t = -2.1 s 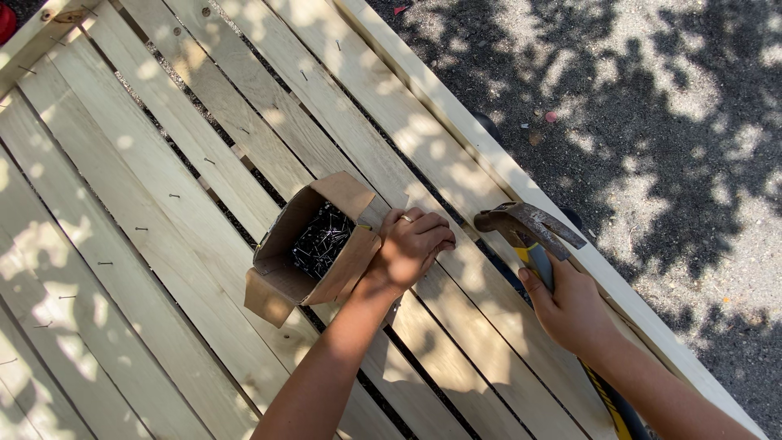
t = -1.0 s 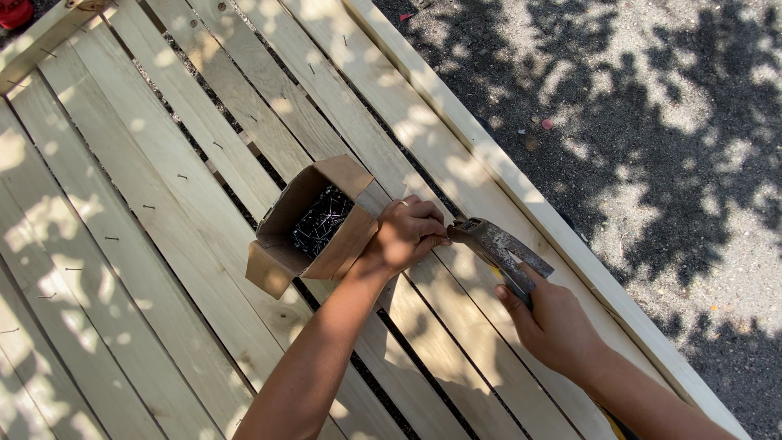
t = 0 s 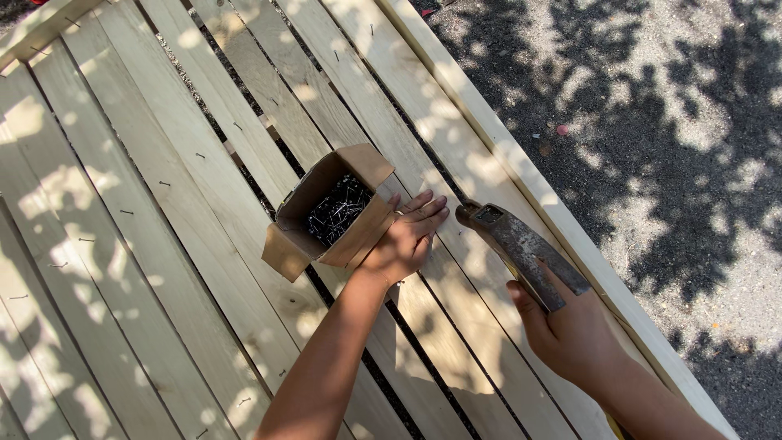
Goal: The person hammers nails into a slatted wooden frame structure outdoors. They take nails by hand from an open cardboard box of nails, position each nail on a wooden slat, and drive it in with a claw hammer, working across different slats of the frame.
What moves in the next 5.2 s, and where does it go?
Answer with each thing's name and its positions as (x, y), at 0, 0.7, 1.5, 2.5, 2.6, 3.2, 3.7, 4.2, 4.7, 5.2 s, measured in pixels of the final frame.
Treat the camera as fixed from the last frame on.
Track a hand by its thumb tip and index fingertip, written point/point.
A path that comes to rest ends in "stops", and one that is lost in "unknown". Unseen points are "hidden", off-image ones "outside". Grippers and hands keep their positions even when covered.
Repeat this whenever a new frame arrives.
claw hammer with yellow and black handle: (535, 284) (529, 245) (528, 251) (573, 279) (588, 275) (555, 292) (552, 303) (557, 305) (555, 302) (567, 281)
small steel nail: hidden hidden hidden (502, 240) (495, 242) (484, 188) (501, 207) (504, 210) stops
left hand: (426, 234)/(447, 213) (368, 222)/(377, 214) (330, 191)/(343, 180) (480, 233)/(481, 221) (472, 241)/(479, 227) (468, 186)/(472, 181) (488, 212)/(488, 206) (491, 212)/(491, 207) (491, 211)/(495, 209) (489, 218)/(489, 214)
right hand: (506, 282)/(515, 275) (511, 251)/(524, 259) (508, 259)/(516, 267) (551, 277)/(552, 292) (567, 271)/(569, 293) (539, 296)/(547, 289) (538, 308)/(545, 305) (542, 310)/(546, 309) (541, 308)/(547, 304) (549, 289)/(556, 289)

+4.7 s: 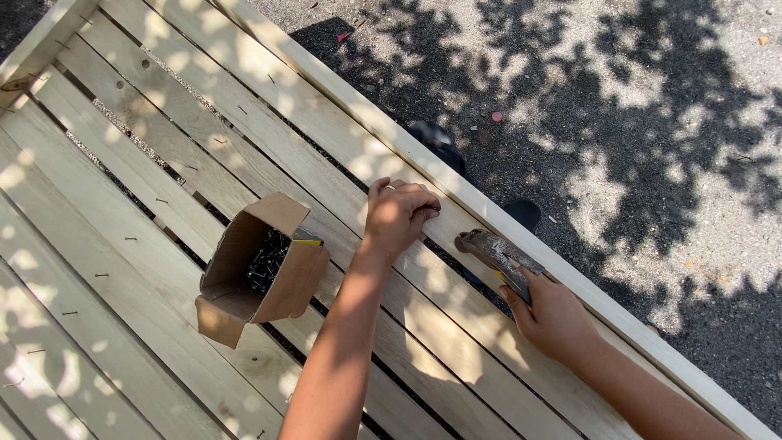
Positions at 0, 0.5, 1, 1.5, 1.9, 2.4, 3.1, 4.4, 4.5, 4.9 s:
claw hammer with yellow and black handle: (516, 281) (518, 259) (527, 255) (536, 251) (510, 217) (450, 224) (483, 225) outside outside outside
open cardboard box of nails: (263, 268) (263, 268) (263, 268) (263, 268) (263, 268) (284, 236) (282, 231) (495, 326) (498, 325) (506, 325)
left hand: (434, 209)/(437, 207) (435, 216)/(433, 213) (420, 205)/(433, 189) (414, 209)/(431, 192) (416, 193)/(436, 179) (285, 234)/(283, 215) (259, 220)/(261, 211) (511, 358)/(519, 352) (521, 351)/(527, 345) (536, 357)/(541, 349)
right hand: (503, 290)/(510, 285) (502, 271)/(511, 269) (501, 258)/(521, 273) (501, 252)/(520, 268) (490, 224)/(505, 235) (431, 234)/(431, 234) (460, 235)/(469, 245) outside outside outside

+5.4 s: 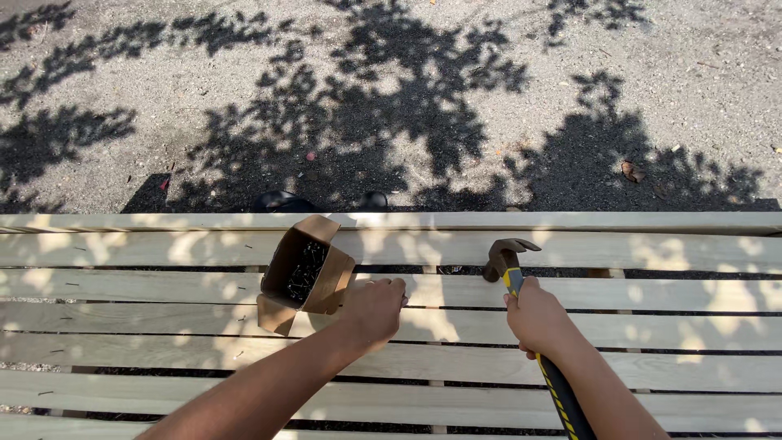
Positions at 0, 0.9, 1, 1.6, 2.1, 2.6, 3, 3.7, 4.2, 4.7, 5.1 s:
claw hammer with yellow and black handle: (516, 285) (503, 297) (505, 292) (500, 304) (510, 304) (492, 294) (489, 294) (488, 294) (489, 293) (491, 290) (485, 277)
small steel nail: hidden (423, 272) (424, 271) (396, 259) (407, 249) (416, 249) (420, 249) (422, 250) (424, 249) stops
left hand: (402, 301)/(397, 297) (423, 274)/(420, 274) (424, 273)/(418, 274) (385, 272)/(394, 262) (404, 247)/(402, 246) (415, 247)/(412, 248) (418, 248)/(415, 248) (419, 250)/(417, 248) stops
right hand: (506, 295)/(521, 304) (491, 300)/(506, 305) (496, 303)/(508, 312) (492, 313)/(505, 317) (499, 309)/(511, 315) (482, 297)/(495, 288) (479, 297)/(496, 282) (479, 297)/(494, 281) (478, 295)/(493, 282) (479, 294)/(493, 282) (471, 282)/(482, 273)

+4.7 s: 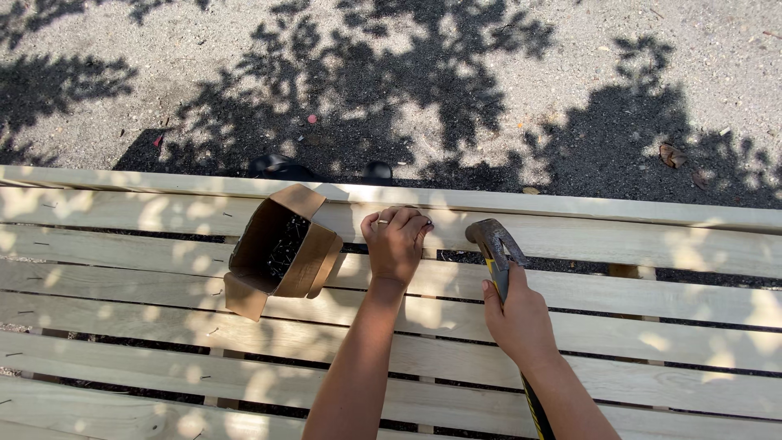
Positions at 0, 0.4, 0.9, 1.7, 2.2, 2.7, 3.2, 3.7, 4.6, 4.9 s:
claw hammer with yellow and black handle: (500, 279) (494, 266) (506, 261) (474, 250) (479, 255) (482, 261) (494, 266) (486, 268) (558, 269) (539, 262)
open cardboard box of nails: (283, 249) (283, 249) (283, 249) (288, 237) (350, 227) (337, 234) stops
left hand: (429, 226)/(426, 224) (429, 225)/(428, 225) (421, 227)/(419, 213) (294, 199)/(295, 199) (379, 204)/(378, 210) (348, 182)/(350, 189) (347, 191)/(350, 191) (412, 272)/(417, 265) (466, 255)/(476, 241) (469, 249)/(476, 237)
right hand: (486, 282)/(503, 270) (477, 271)/(491, 260) (483, 265)/(497, 259) (456, 250)/(467, 249) (461, 258)/(467, 262) (465, 263)/(469, 265) (476, 268)/(482, 276) (471, 273)/(476, 278) (533, 268)/(555, 265) (516, 263)/(535, 255)

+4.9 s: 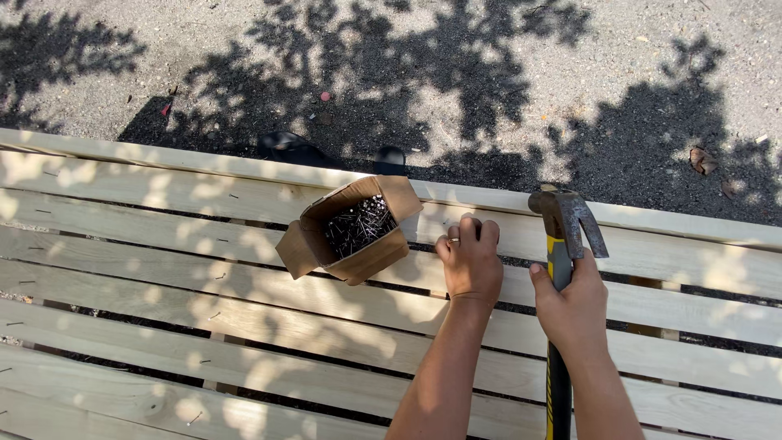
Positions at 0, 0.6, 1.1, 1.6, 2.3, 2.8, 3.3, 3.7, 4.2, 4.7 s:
claw hammer with yellow and black handle: (560, 266) (501, 271) (493, 275) (491, 281) (496, 282) (489, 316) (493, 313) (494, 309) (525, 281) (641, 284)
open cardboard box of nails: (352, 229) (352, 229) (352, 229) (352, 229) (352, 229) (352, 229) (352, 229) (352, 229) (346, 216) (519, 237)
left hand: (484, 247)/(493, 235) (431, 274)/(428, 269) (428, 263)/(428, 259) (431, 265)/(431, 264) (435, 268)/(431, 252) (436, 265)/(424, 242) (417, 267)/(419, 263) (418, 264)/(419, 260) (376, 228)/(374, 217) (544, 271)/(528, 263)
right hand: (535, 266)/(556, 259) (484, 277)/(503, 264) (479, 283)/(495, 270) (478, 287)/(493, 272) (480, 283)/(499, 265) (470, 321)/(487, 309) (469, 316)/(479, 303) (474, 311)/(482, 296) (505, 274)/(514, 284) (619, 264)/(616, 288)

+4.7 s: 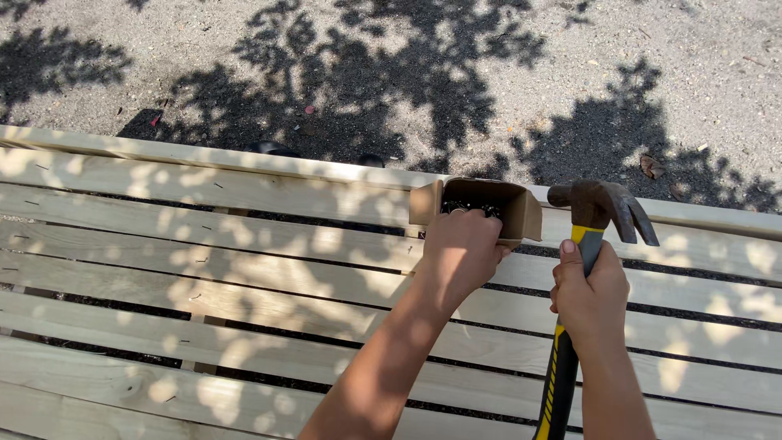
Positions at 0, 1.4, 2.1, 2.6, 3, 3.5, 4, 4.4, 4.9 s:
claw hammer with yellow and black handle: (585, 255) (603, 251) (563, 276) (455, 306) (465, 304) (454, 314) stops
open cardboard box of nails: (477, 213) (477, 230) stops
small steel nail: hidden (514, 203) (485, 233) (369, 251) (400, 260) (410, 285) stops
left hand: (504, 250)/(490, 244) (503, 193)/(506, 189) (480, 246)/(490, 230) (362, 253)/(369, 251) (392, 268)/(393, 260) (411, 284)/(409, 284) (411, 284)/(408, 285) (409, 281)/(407, 285) (414, 285)/(409, 286)
right hand: (566, 239)/(566, 262) (569, 230)/(583, 227) (511, 266)/(536, 256) (443, 312)/(459, 313) (450, 302)/(461, 305) (440, 318)/(459, 310) (440, 318)/(458, 308) (438, 316)/(455, 310) (440, 314)/(456, 318)

